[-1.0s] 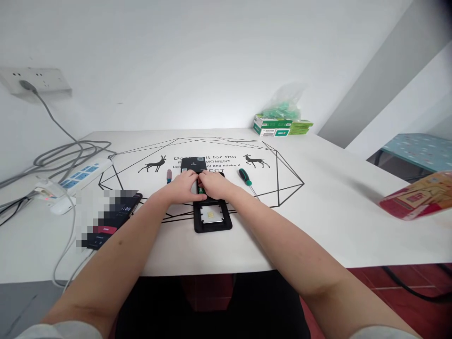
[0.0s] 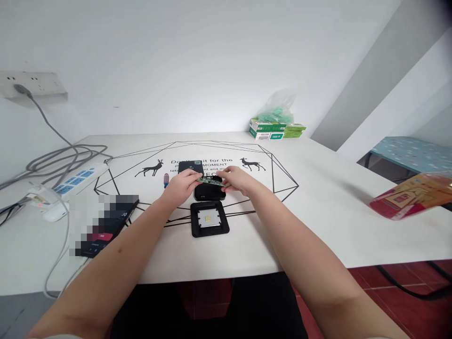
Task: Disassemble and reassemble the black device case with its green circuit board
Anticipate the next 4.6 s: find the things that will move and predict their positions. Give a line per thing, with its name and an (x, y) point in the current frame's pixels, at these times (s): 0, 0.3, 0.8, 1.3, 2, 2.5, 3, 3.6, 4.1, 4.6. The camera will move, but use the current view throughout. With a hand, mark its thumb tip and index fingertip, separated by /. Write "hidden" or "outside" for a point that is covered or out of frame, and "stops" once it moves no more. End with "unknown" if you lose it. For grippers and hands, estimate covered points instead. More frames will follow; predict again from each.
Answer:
green circuit board: (211, 180) (225, 174) (235, 180) (230, 185) (242, 194) stops
green and black screwdriver: (244, 185) (244, 185) (244, 185) (244, 185) (196, 190) (200, 188) stops
left hand: (198, 178)/(202, 177) (206, 198)/(202, 188) (198, 200)/(188, 194) (201, 196)/(196, 188) (200, 227)/(196, 212) stops
right hand: (215, 172)/(221, 176) (231, 171)/(232, 166) (241, 177)/(238, 173) (239, 176)/(242, 173) (196, 183)/(188, 167) (200, 179)/(193, 164) (198, 181)/(190, 166) (200, 180)/(192, 165) (192, 186)/(190, 172) (207, 173)/(192, 174)

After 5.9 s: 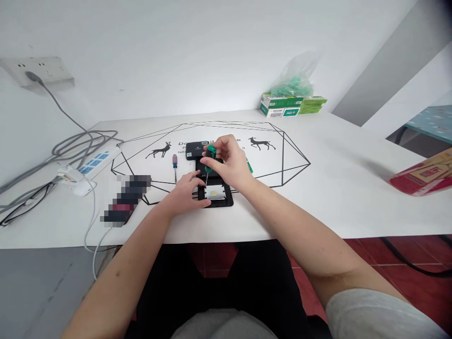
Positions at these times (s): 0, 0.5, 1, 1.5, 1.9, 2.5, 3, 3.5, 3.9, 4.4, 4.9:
green and black screwdriver: (209, 163) (207, 163) (209, 163) (208, 162) (211, 162) (206, 162) (218, 150) (206, 166) (204, 168) (205, 173) (205, 171)
left hand: (210, 203)/(204, 191) (210, 203)/(204, 191) (206, 191)/(204, 186) (192, 182)/(197, 180) (195, 184)/(199, 185) (203, 186)/(204, 189) (181, 171)/(183, 160) (200, 191)/(205, 189) (201, 193)/(207, 189) stops
right hand: (201, 160)/(210, 147) (219, 150)/(202, 149) (209, 154)/(207, 142) (213, 151)/(207, 147) (210, 153)/(207, 144) (205, 158)/(207, 145) (217, 144)/(224, 132) (203, 162)/(202, 149) (201, 166)/(200, 154) (200, 167)/(202, 158) (211, 156)/(197, 158)

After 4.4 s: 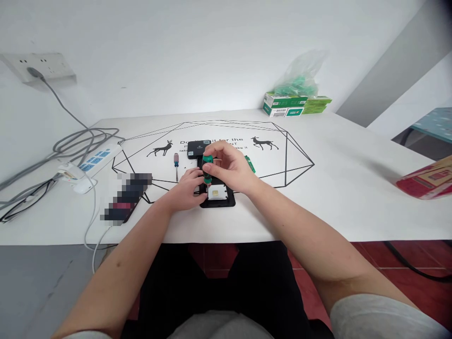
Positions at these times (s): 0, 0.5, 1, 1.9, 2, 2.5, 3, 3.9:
right hand: (202, 166)/(204, 157) (214, 155)/(200, 156) (203, 168)/(210, 154) (202, 170)/(210, 154) (205, 165)/(210, 154) (216, 154)/(205, 157) (209, 160)/(202, 152) (210, 166)/(200, 151)

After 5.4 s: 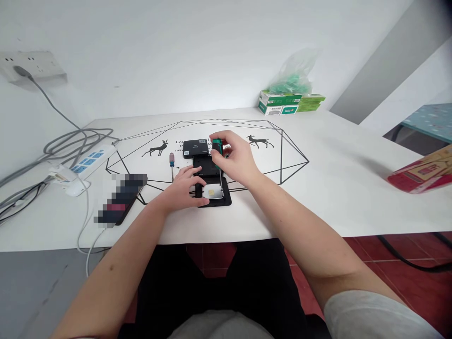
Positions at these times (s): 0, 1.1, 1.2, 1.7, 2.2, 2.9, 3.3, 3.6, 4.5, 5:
right hand: (214, 152)/(208, 140) (212, 156)/(205, 145) (211, 156)/(205, 146) (206, 154)/(210, 151) (222, 146)/(217, 146) (222, 149)/(221, 147) (225, 141)/(216, 146) (223, 144)/(215, 146) stops

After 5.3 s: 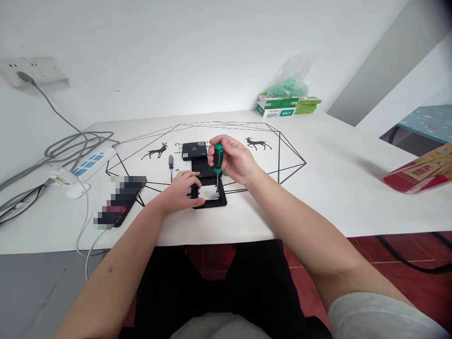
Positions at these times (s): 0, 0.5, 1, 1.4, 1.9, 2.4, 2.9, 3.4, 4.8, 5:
green and black screwdriver: (218, 164) (217, 164) (219, 164) (219, 165) (217, 164) (215, 164) (210, 158) (216, 154) hidden hidden
left hand: (204, 202)/(200, 192) (204, 202)/(200, 192) (204, 201)/(200, 192) (204, 202)/(200, 191) (203, 202)/(200, 192) (204, 202)/(200, 192) (199, 187)/(197, 188) (175, 175)/(174, 160) (165, 175)/(166, 169) (165, 176)/(168, 174)
right hand: (221, 137)/(212, 145) (218, 140)/(210, 145) (217, 142)/(210, 143) (213, 145)/(211, 145) (208, 154)/(211, 145) (207, 153)/(208, 143) (213, 144)/(217, 135) (217, 138)/(224, 132) (244, 160)/(243, 157) (243, 160)/(243, 157)

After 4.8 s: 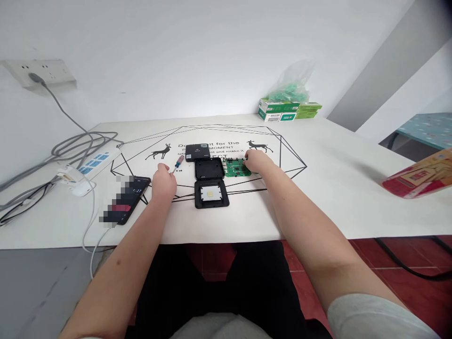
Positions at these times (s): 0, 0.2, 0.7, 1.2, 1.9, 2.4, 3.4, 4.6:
green circuit board: (237, 168) (237, 168) (237, 168) (237, 168) (237, 168) (237, 168) (230, 161) (206, 169)
silver metal plate: (210, 193) (210, 193) (210, 193) (210, 193) (210, 191) (229, 187) (235, 188) hidden
left hand: (168, 175)/(169, 169) (169, 176)/(171, 174) (173, 177)/(175, 178) (168, 176)/(170, 176) (207, 202)/(203, 179) (206, 203)/(204, 178) (192, 152)/(192, 149) (190, 171)/(198, 161)
right hand: (245, 162)/(245, 159) (245, 162)/(244, 159) (245, 162)/(244, 160) (248, 163)/(246, 160) (215, 204)/(209, 191) (236, 194)/(235, 187) (236, 165)/(235, 167) (207, 175)/(204, 178)

